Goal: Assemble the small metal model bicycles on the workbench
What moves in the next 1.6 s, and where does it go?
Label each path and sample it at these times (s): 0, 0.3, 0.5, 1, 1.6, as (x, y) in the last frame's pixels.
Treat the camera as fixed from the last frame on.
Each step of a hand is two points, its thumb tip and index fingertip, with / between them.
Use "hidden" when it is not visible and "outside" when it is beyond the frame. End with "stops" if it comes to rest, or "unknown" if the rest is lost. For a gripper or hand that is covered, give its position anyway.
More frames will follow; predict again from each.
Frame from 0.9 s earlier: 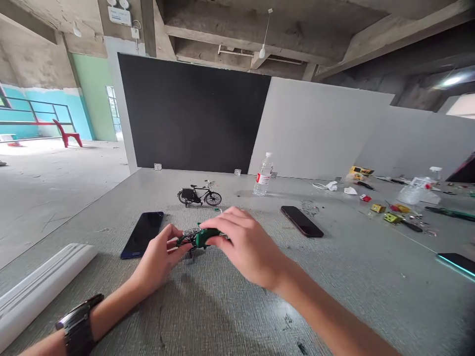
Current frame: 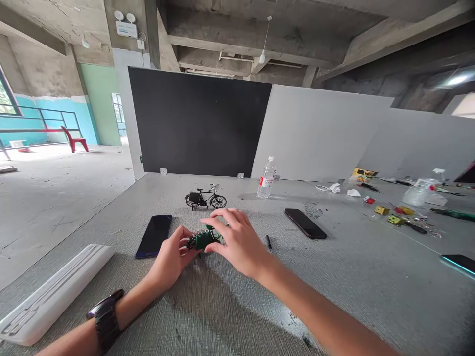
green model bicycle: (208, 238) (213, 233) (210, 224) (207, 210) (208, 210)
green miniature pannier bag: (200, 240) (198, 235) (195, 222) (194, 209) (195, 209)
left hand: (200, 247)/(192, 241) (194, 240)/(191, 232) (192, 227)/(189, 220) (192, 213)/(189, 207) (177, 215)/(170, 210)
right hand: (207, 246)/(202, 221) (242, 225)/(244, 208) (248, 225)/(252, 210) (249, 228)/(251, 212) (230, 236)/(227, 222)

